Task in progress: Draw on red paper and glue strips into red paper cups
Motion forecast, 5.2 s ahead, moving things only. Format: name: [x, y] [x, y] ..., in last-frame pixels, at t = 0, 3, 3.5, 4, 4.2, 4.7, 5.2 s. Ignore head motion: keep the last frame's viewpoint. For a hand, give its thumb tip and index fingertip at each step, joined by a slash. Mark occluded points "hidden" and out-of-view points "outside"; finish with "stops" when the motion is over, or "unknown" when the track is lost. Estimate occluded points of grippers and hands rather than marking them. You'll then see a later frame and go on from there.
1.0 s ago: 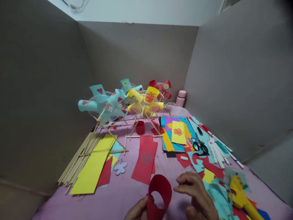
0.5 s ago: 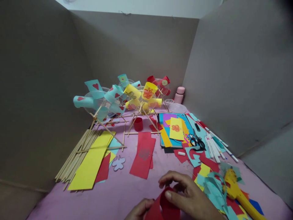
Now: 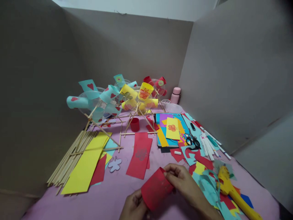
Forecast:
red paper cup: [157, 189] [124, 140] stops
red paper strip with flower drawing: [140, 156] [140, 156] [140, 156] [142, 157] [144, 163] [153, 180] [155, 183]
right hand: [160, 171]/[163, 180] [127, 140]/[122, 139] [152, 149]/[151, 146] [147, 139]/[147, 141] [148, 147]/[153, 150] [165, 155]/[166, 167] [166, 156]/[167, 169]

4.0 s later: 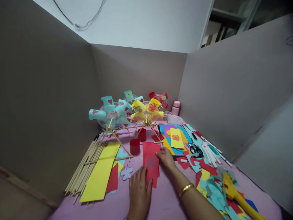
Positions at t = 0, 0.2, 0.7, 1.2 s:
red paper strip with flower drawing: [152, 165] [156, 170] [167, 183] [169, 187]
left hand: [148, 179]/[147, 168] [150, 175]/[145, 165] [156, 175]/[158, 182] [161, 179]/[157, 191]
right hand: [156, 147]/[156, 149] [160, 153]/[163, 156] [176, 159]/[177, 171] [177, 160]/[178, 173]

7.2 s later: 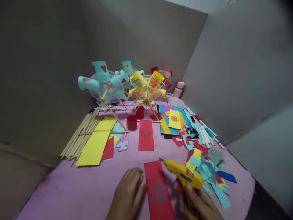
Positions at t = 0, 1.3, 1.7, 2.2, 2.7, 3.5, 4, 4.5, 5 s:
yellow hot glue gun: [185, 175] [177, 175] [177, 176] [179, 174] [189, 175] [177, 179] [188, 190] [197, 190] [191, 192]
left hand: [145, 181]/[145, 185] [146, 188]/[150, 172] [148, 217]/[157, 192] [153, 211]/[158, 209] [159, 204]/[157, 184] [139, 171]/[140, 180] [159, 183]/[175, 197] [152, 188]/[166, 195] [168, 194]/[175, 208]
right hand: [185, 183]/[177, 190] [179, 175]/[169, 174] [178, 176]/[169, 176] [181, 173]/[172, 172] [187, 179]/[180, 183] [179, 185]/[170, 185] [172, 204]/[171, 190] [179, 198]/[181, 201] [177, 209]/[175, 198]

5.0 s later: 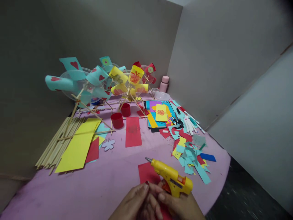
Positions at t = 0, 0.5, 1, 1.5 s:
yellow hot glue gun: [172, 178] [178, 172] [176, 172] [167, 174]
left hand: [149, 184]/[158, 195] [114, 169]/[111, 167] [157, 189]/[160, 185] [151, 192]/[147, 179]
right hand: [159, 196]/[159, 187] [164, 181]/[167, 181] [169, 174]/[163, 174] [163, 180]/[165, 182]

